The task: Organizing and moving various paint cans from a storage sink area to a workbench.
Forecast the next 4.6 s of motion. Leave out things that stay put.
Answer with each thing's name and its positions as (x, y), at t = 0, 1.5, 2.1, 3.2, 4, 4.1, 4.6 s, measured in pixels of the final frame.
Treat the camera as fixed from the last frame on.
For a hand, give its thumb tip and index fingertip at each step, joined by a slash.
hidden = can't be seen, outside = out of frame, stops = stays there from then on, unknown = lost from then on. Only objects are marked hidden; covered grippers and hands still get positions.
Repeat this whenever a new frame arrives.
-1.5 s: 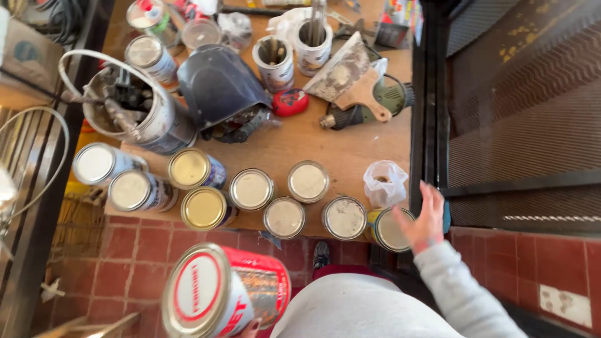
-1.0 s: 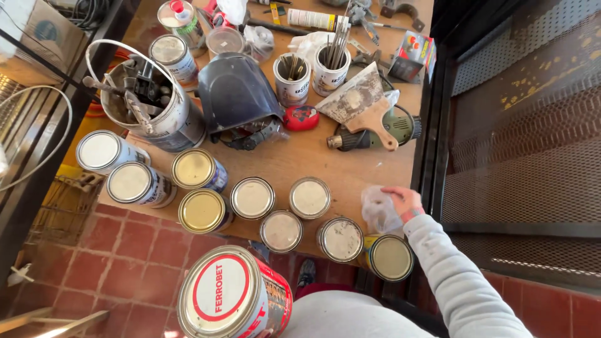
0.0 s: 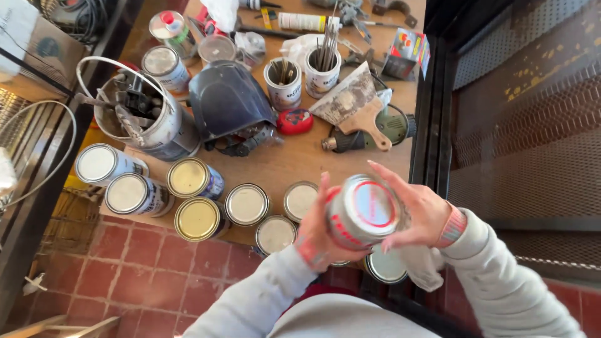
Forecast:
red and white Ferrobet paint can: (362, 212) (389, 194) (384, 179) (384, 179) (384, 179) (384, 179) hidden
small translucent plastic bag: (423, 266) (410, 234) (295, 280) outside outside (18, 98) (182, 17)
left hand: (318, 183)/(350, 180) (275, 316)/(267, 289) outside/(199, 306) unknown
right hand: (386, 237)/(374, 162) (387, 224)/(398, 171) (288, 231)/(298, 188) outside outside (34, 96)/(37, 84) (171, 4)/(199, 13)

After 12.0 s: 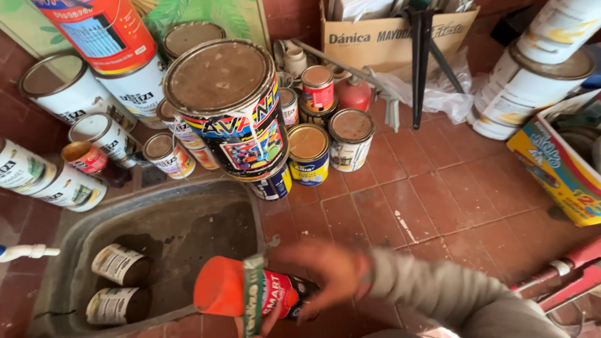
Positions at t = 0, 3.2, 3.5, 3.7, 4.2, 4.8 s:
spray can with orange-red cap: (255, 292) hidden outside outside outside hidden
flat green strip with white lettering: (253, 296) hidden outside outside outside hidden

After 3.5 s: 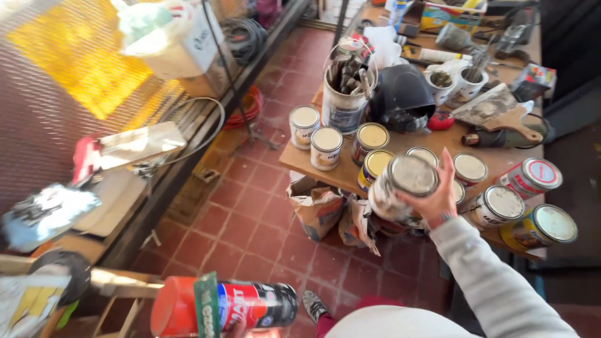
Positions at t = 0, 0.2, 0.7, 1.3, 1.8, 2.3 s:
spray can with orange-red cap: (225, 306) (216, 266) (220, 197) (266, 100) (298, 110) (353, 172)
flat green strip with white lettering: (208, 305) (198, 270) (205, 204) (262, 101) (285, 102) (280, 107)
white paint can with dusty lid: (403, 187) (391, 148) (384, 127) stops
left hand: (211, 295)/(223, 282) (226, 271)/(236, 263) (197, 222)/(218, 205) (244, 109)/(265, 108) (270, 99)/(287, 92) (264, 109)/(277, 124)
right hand: (394, 194)/(444, 148) (381, 152)/(429, 119) (372, 127)/(419, 96) (353, 110)/(372, 85) (286, 141)/(296, 127) (332, 169)/(350, 171)

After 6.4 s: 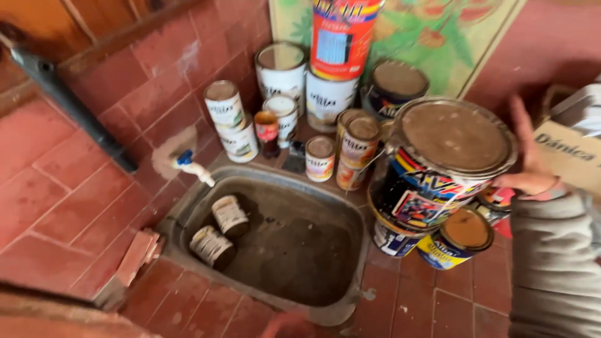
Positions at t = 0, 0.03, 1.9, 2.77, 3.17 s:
large black multicolored Avanti paint can: (441, 164) (441, 164) outside hidden hidden
right hand: (486, 184)/(507, 101) (486, 185)/(506, 102) outside unknown

